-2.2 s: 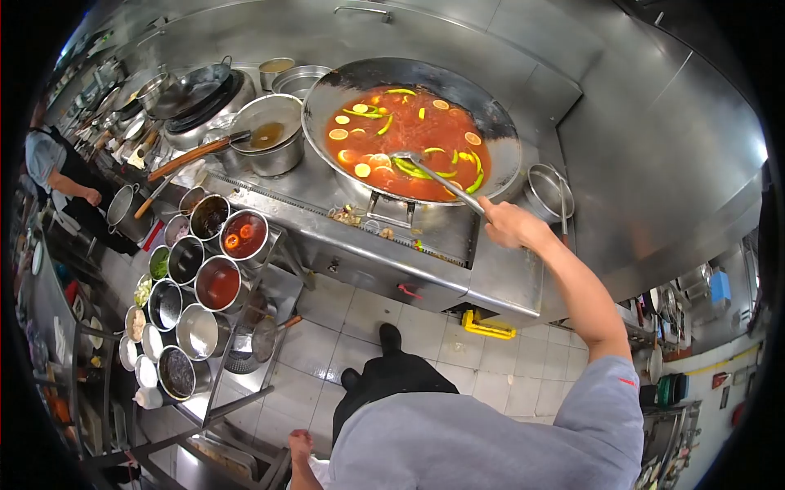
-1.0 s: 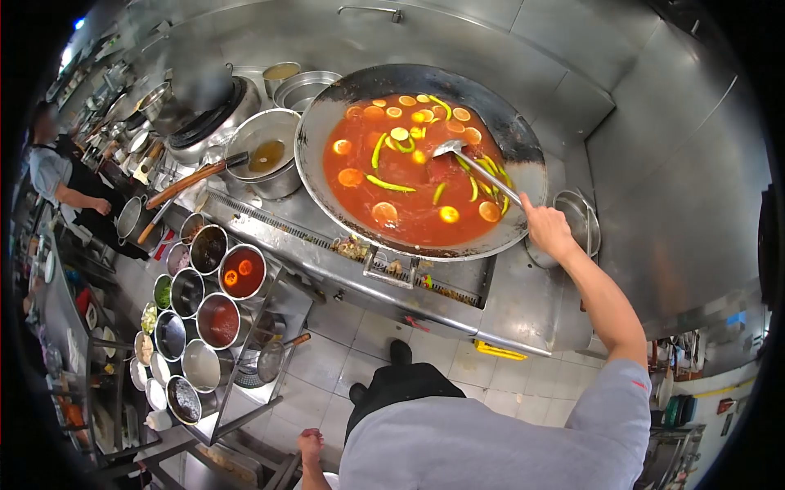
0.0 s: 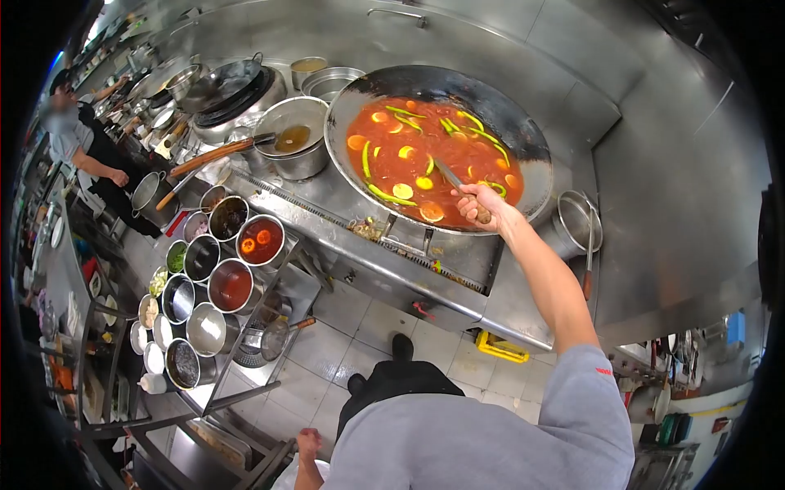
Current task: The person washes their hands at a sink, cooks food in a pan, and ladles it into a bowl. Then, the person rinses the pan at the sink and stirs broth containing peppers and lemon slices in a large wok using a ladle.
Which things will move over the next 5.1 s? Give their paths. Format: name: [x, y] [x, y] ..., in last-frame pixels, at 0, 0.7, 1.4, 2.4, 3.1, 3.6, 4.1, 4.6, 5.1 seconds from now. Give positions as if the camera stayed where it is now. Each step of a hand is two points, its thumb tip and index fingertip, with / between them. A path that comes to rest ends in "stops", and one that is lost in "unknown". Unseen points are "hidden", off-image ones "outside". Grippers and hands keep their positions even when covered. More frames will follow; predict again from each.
long steel ladle with light wooden grip: [450, 176] [477, 231] [501, 235] [470, 146] [452, 188] [499, 235] [518, 243] [507, 184] [498, 152]
left hand: [312, 427]/[316, 427] [304, 421]/[307, 423] [304, 405]/[308, 403] [317, 415]/[321, 412] [310, 425]/[313, 424] [304, 423]/[306, 424] [306, 410]/[309, 410] [317, 393]/[320, 393] [337, 375]/[341, 375]
right hand: [463, 185]/[457, 190] [524, 264]/[507, 264] [553, 293]/[551, 263] [486, 176]/[489, 170] [473, 200]/[465, 206] [535, 264]/[525, 267] [559, 295]/[559, 270] [541, 228]/[542, 207] [525, 188]/[525, 174]

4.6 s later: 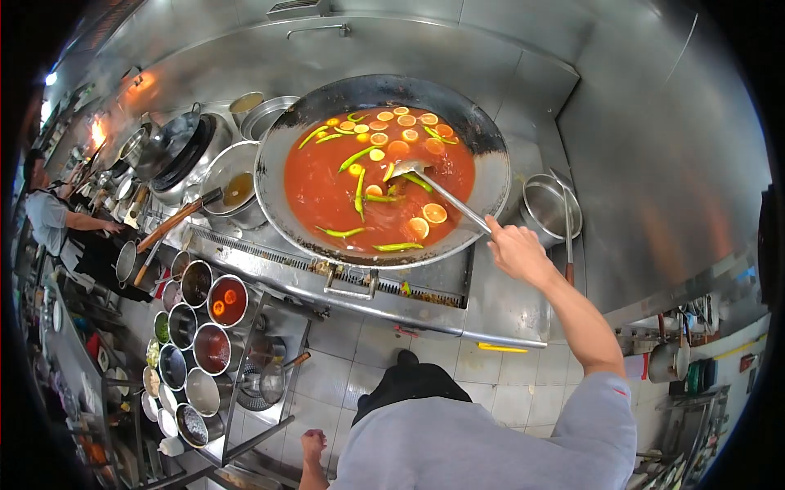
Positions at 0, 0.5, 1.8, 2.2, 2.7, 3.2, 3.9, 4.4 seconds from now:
long steel ladle with light wooden grip: [450, 197] [437, 160] [417, 229] [408, 247] [428, 258] hidden hidden hidden
left hand: [319, 429]/[322, 428] [332, 410]/[336, 409] [295, 413]/[297, 414] [300, 394]/[302, 396] [326, 389]/[326, 390] [405, 406]/[398, 405] [532, 409]/[524, 406] [600, 382]/[598, 382]
right hand: [496, 241]/[494, 216] [474, 194]/[471, 178] [446, 294]/[451, 259] [434, 323]/[441, 289] [468, 384]/[478, 357] outside [502, 468]/[495, 470] [599, 436]/[598, 437]

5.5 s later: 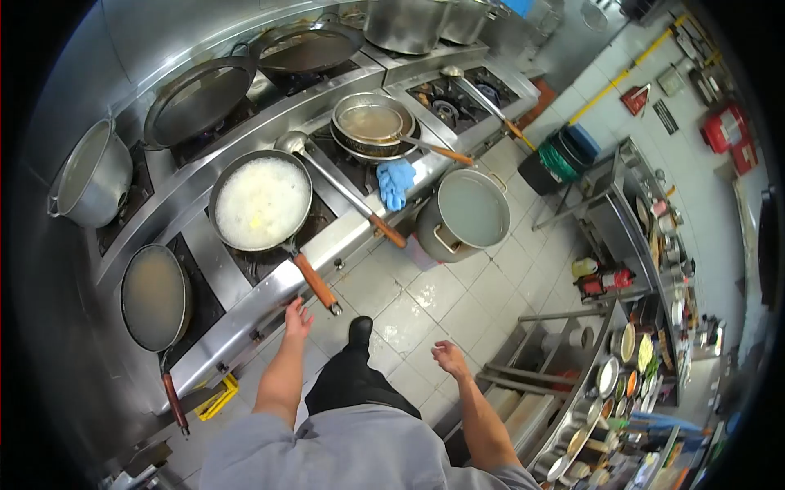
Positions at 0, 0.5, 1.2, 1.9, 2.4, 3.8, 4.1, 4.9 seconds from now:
black frying pan with wooden handle: [261, 202] [261, 202] [263, 199] [332, 100] [545, 116] [666, 249] [674, 267] [680, 287]
long steel ladle with reddish-brown grip: [340, 187] [332, 180] [377, 160] [588, 214] [630, 264] [662, 302] [665, 312] [679, 337]
left hand: [298, 296]/[297, 294] [300, 301]/[298, 301] [321, 273]/[310, 280] [427, 222]/[418, 218] [598, 207]/[596, 201] [668, 237]/[668, 235] [675, 253]/[675, 252] [687, 293]/[686, 290]
right hand: [433, 348]/[436, 343] [390, 234]/[393, 213] [409, 248]/[416, 252] [580, 292]/[582, 295] [616, 300]/[615, 304] [660, 293]/[659, 295] [666, 300]/[664, 302] [677, 336]/[677, 338]

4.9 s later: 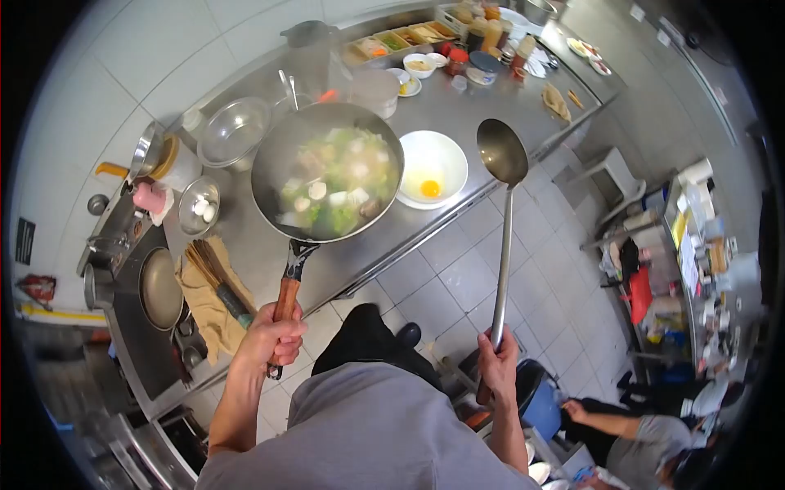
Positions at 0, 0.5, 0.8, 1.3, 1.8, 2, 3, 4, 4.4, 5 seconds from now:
black frying pan with wooden handle: [328, 173] [342, 152] [355, 148] [369, 142] [375, 136] [379, 135] [404, 113] [407, 105] [414, 110] [303, 165]
long steel ladle with reddish-brown grip: [505, 251] [502, 175] [501, 153] [508, 149] [508, 149] [507, 152] [467, 176] [493, 184] [487, 169] [434, 177]
left hand: [304, 325]/[293, 315] [364, 303]/[347, 298] [412, 287]/[396, 290] [447, 278]/[437, 286] [451, 279]/[441, 286] [452, 278]/[443, 285] [453, 269]/[445, 275] [445, 274]/[431, 278] [440, 281]/[427, 283] [378, 341]/[364, 341]
right hand: [483, 332]/[487, 337] [506, 252]/[512, 255] [525, 218]/[529, 220] [537, 209]/[542, 209] [536, 208]/[541, 209] [537, 209]/[542, 210] [522, 202]/[517, 190] [546, 207]/[540, 192] [545, 196]/[539, 181] [481, 246]/[494, 248]

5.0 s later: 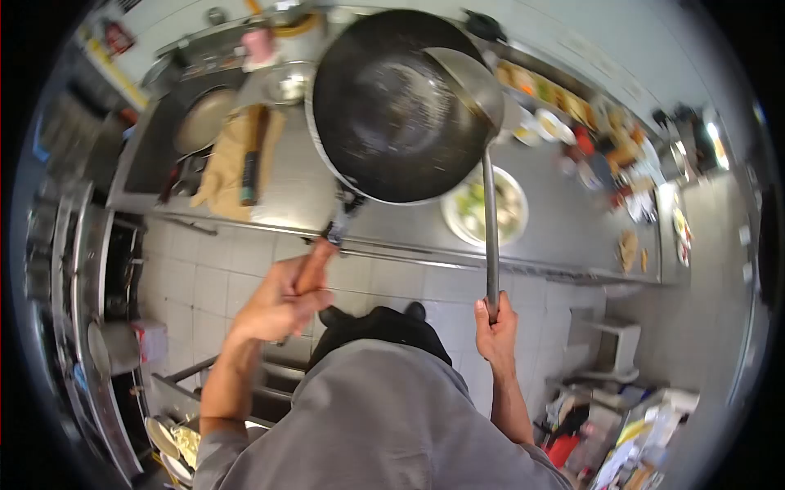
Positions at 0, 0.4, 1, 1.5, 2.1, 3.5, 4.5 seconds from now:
black frying pan with wooden handle: [400, 108] [153, 155] [118, 146] [108, 132] [84, 149] [40, 198] [47, 236]
long steel ladle with reddish-brown grip: [491, 214] [292, 176] [204, 152] [143, 140] [149, 154] [61, 182] [54, 220]
left hand: [332, 296]/[321, 286] [186, 289]/[180, 286] [133, 221]/[131, 223] [126, 189]/[124, 190] [102, 197]/[101, 197] [56, 224]/[57, 225] [58, 247]/[65, 244]
right hand: [479, 300]/[488, 311] [312, 254]/[325, 262] [211, 170]/[213, 175] [148, 169]/[152, 167] [152, 187]/[155, 188] [65, 198]/[66, 196] [60, 223]/[61, 221]

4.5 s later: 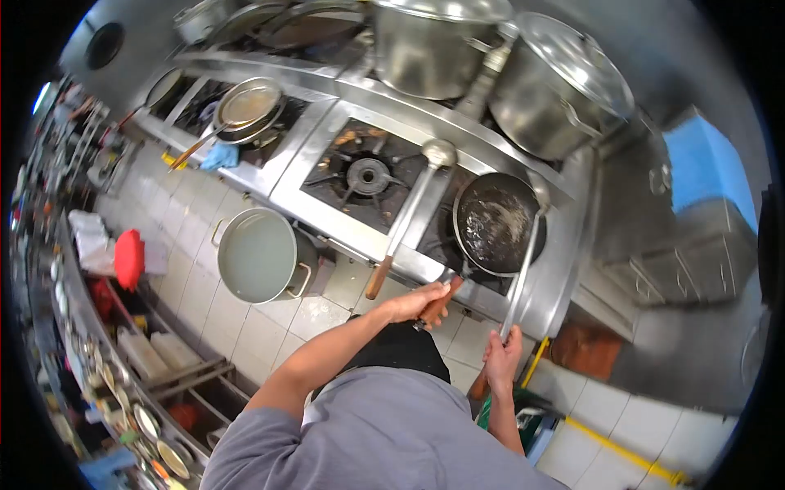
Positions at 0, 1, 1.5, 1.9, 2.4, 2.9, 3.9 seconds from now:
black frying pan with wooden handle: [499, 225] [465, 235] hidden hidden hidden hidden hidden
long steel ladle with reddish-brown grip: [524, 272] [286, 170] [274, 175] [274, 175] hidden hidden hidden
left hand: [447, 284]/[449, 294] [275, 426]/[276, 427] [263, 402]/[273, 401] [204, 372]/[215, 375] [153, 334]/[164, 336] [123, 293]/[126, 297] [100, 217]/[107, 226]
right hand: [494, 328]/[499, 329] [269, 200]/[283, 175] [206, 231]/[201, 216] [195, 327]/[206, 322] [169, 290]/[182, 293] [144, 231]/[151, 226] [125, 188]/[131, 196]

